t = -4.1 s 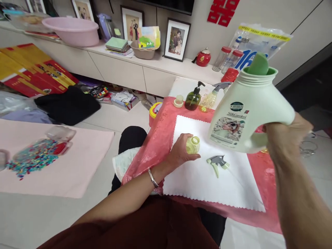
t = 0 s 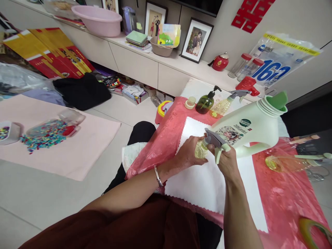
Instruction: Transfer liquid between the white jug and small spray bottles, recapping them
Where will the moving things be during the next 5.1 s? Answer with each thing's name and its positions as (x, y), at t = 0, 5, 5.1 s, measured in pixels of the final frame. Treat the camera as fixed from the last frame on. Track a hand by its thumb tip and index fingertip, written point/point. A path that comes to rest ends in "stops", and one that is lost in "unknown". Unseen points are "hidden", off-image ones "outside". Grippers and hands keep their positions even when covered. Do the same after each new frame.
grey and green trigger spray head: (215, 140) (209, 140) (207, 140)
right hand: (206, 145)/(205, 138) (199, 147)/(203, 141) (199, 146)/(202, 142)

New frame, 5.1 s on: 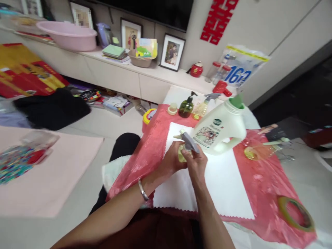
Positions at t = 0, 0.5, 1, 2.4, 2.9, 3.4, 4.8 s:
small yellow spray bottle body: (182, 154) (178, 157) (243, 176) (266, 171) stops
grey and green trigger spray head: (189, 142) (191, 144) (281, 172) (296, 169) stops
pale yellow spray bottle with grey trigger: (201, 109) (201, 109) (201, 109) hidden (205, 103) (197, 105) (194, 164)
left hand: (193, 162)/(189, 146) (182, 165)/(180, 145) (182, 169)/(187, 157) (210, 96)/(214, 93) (215, 88)/(213, 87) (210, 69)/(210, 69) (197, 182)/(193, 156)
right hand: (183, 149)/(185, 145) (188, 151)/(191, 146) (267, 174)/(266, 169) unknown

